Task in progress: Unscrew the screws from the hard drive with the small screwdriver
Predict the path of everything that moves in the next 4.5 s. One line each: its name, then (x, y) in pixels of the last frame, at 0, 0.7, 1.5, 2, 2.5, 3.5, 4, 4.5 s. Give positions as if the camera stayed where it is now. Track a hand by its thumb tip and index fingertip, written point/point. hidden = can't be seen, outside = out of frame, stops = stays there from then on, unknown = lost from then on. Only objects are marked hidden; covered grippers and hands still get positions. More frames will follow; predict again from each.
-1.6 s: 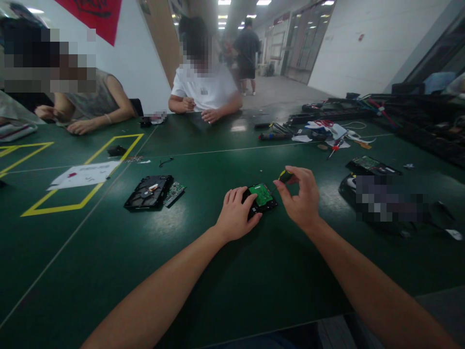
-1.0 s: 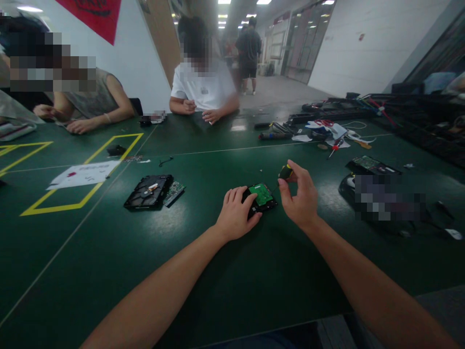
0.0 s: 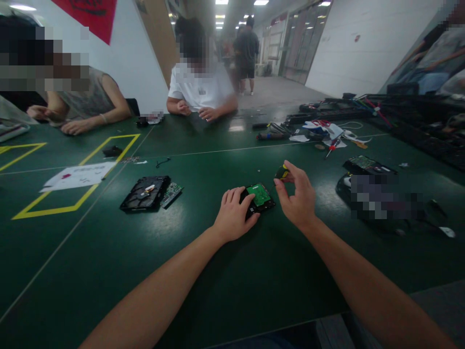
small black and yellow screwdriver: (281, 174) (282, 173) (284, 173) (296, 171) (309, 173) (292, 172) (265, 168) (263, 169)
right hand: (278, 181)/(284, 161) (280, 181)/(286, 162) (282, 180)/(288, 161) (291, 177)/(306, 158) (304, 169)/(311, 160) (289, 173)/(289, 166) (261, 170)/(260, 169) (259, 169)/(258, 171)

